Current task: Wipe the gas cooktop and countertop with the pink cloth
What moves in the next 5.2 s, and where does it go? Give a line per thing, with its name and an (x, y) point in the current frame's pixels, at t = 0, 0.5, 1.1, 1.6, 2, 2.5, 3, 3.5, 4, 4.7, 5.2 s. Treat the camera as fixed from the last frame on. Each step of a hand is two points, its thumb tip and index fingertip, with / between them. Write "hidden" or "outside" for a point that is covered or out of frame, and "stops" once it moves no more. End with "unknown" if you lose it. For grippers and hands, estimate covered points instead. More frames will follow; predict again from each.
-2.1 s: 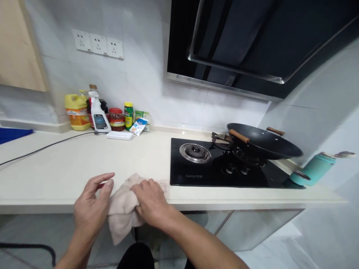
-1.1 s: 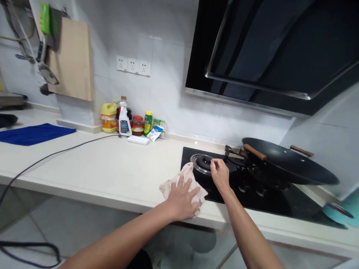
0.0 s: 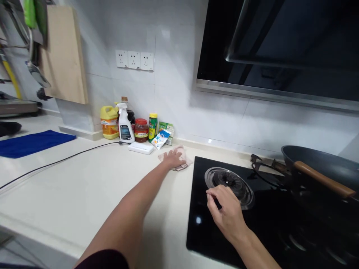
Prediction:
pink cloth: (176, 158) (170, 163) (102, 164) (144, 182) (162, 238) (85, 182) (112, 214) outside (168, 247) (193, 157) (231, 162)
left hand: (185, 162)/(182, 155) (177, 168)/(176, 160) (116, 164)/(113, 158) (157, 185)/(154, 174) (176, 254)/(181, 222) (102, 181)/(99, 171) unknown
right hand: (211, 197)/(206, 196) (207, 197)/(204, 197) (211, 196)/(209, 195) (213, 193)/(210, 193) (217, 194)/(214, 194) (216, 195)/(214, 195) (214, 196)/(212, 196) (215, 196)/(212, 196) (212, 198)/(208, 199) (201, 220)/(202, 225) (214, 210)/(208, 212)

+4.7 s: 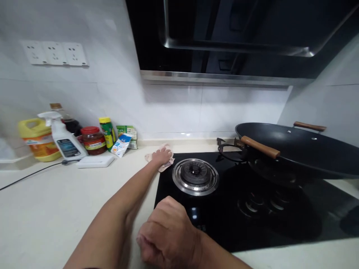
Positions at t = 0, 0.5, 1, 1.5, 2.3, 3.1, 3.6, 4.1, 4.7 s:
pink cloth: (161, 158) (198, 153) (186, 151) (169, 168) (192, 251) (220, 212) (224, 173) (198, 153) (162, 166)
left hand: (172, 157)/(170, 153) (209, 157)/(209, 154) (197, 156)/(196, 151) (182, 167)/(182, 163) (220, 268)/(218, 221) (163, 220)/(170, 216) (168, 239)/(176, 235) (170, 241)/(177, 233) (140, 184)/(146, 178)
right hand: (140, 239)/(146, 242) (154, 220)/(154, 223) (171, 199)/(166, 197) (209, 165)/(201, 165) (200, 172)/(195, 175) (209, 201)/(215, 189) (212, 162)/(216, 158) (195, 152)/(198, 149) (155, 177)/(157, 165)

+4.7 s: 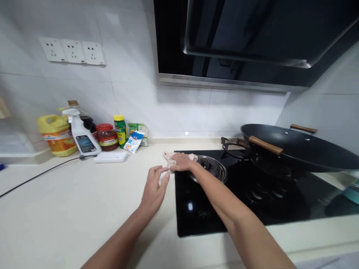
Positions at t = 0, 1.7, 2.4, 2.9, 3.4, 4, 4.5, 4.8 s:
pink cloth: (176, 161) hidden (214, 204) (245, 223) (321, 213) (210, 228) (229, 211) (226, 209)
left hand: (167, 175)/(169, 170) (179, 185)/(180, 188) (177, 184)/(177, 186) (176, 185)/(174, 186) (179, 187)/(178, 188) (181, 191)/(179, 191) stops

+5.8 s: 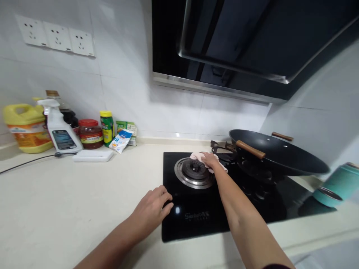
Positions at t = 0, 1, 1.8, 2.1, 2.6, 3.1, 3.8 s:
pink cloth: (206, 161) (167, 162) (172, 220) (202, 222) (217, 183) (182, 232) (257, 219)
left hand: (171, 203)/(173, 204) (152, 176)/(154, 177) (150, 177)/(150, 178) (153, 180)/(153, 182) (156, 181)/(157, 183) (158, 185)/(157, 185) (161, 186)/(158, 187)
right hand: (203, 157)/(202, 153) (158, 162)/(161, 157) (161, 241)/(160, 216) (195, 232)/(189, 214) (206, 183)/(206, 172) (175, 253)/(170, 226) (264, 223)/(255, 208)

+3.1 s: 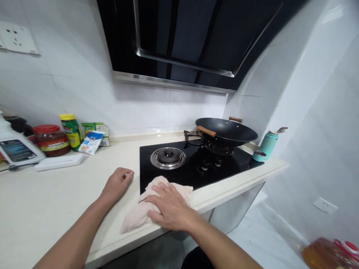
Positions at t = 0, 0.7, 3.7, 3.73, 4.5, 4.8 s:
pink cloth: (156, 202) (213, 180) (193, 150) (193, 149) (188, 186) (222, 180)
left hand: (133, 174)/(133, 175) (136, 174)/(134, 177) (143, 178)/(143, 182) (142, 178)/(142, 182) (140, 178)/(140, 180) (140, 178)/(139, 180)
right hand: (149, 214)/(145, 199) (215, 181)/(211, 174) unknown

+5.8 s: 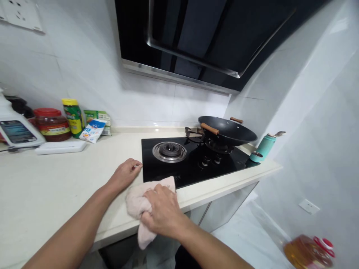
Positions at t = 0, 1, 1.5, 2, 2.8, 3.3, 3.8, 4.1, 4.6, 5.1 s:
pink cloth: (149, 203) (187, 166) (187, 156) (185, 145) (140, 152) (164, 175) (167, 173) (137, 211) (200, 183) (242, 170)
left hand: (142, 166)/(141, 168) (138, 165)/(138, 168) (140, 168)/(141, 172) (147, 172)/(150, 176) (130, 157)/(131, 161) (132, 160)/(133, 163) (133, 162)/(134, 165) (133, 163)/(132, 166) (137, 164)/(135, 167) (138, 164)/(138, 167)
right hand: (144, 215)/(143, 199) (193, 166)/(192, 159) (185, 158)/(188, 156) (180, 143)/(184, 140) (137, 158)/(141, 149) (169, 182)/(172, 175) (166, 182)/(163, 174) (128, 232)/(133, 214) (205, 186)/(203, 184) (243, 170)/(243, 173)

